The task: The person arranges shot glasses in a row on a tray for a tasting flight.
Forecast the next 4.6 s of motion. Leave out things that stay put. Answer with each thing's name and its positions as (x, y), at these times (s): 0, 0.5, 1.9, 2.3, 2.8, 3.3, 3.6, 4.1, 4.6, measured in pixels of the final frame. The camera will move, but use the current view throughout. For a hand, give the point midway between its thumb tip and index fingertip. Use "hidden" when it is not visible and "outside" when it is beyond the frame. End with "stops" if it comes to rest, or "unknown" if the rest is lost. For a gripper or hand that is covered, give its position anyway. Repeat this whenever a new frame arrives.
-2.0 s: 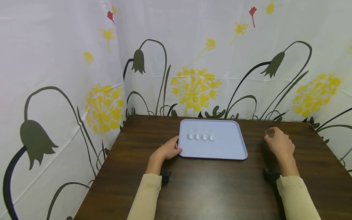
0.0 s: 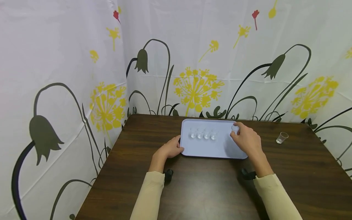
clear shot glass: (234, 130) (225, 134) (220, 136) stops
right hand: (225, 128) (217, 132) (227, 132) (256, 128) (274, 131) (274, 132) (276, 132) (274, 134) (272, 132)

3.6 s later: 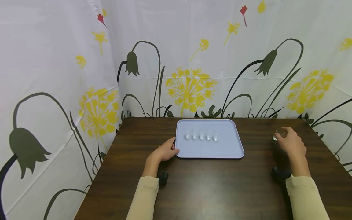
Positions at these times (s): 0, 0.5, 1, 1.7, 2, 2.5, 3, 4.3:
clear shot glass: (279, 134) (278, 135) (276, 133) (256, 128) (248, 130) (237, 133) (229, 135) (225, 135)
right hand: (272, 130) (270, 131) (268, 129) (248, 126) (241, 128) (229, 131) (221, 132) (216, 133)

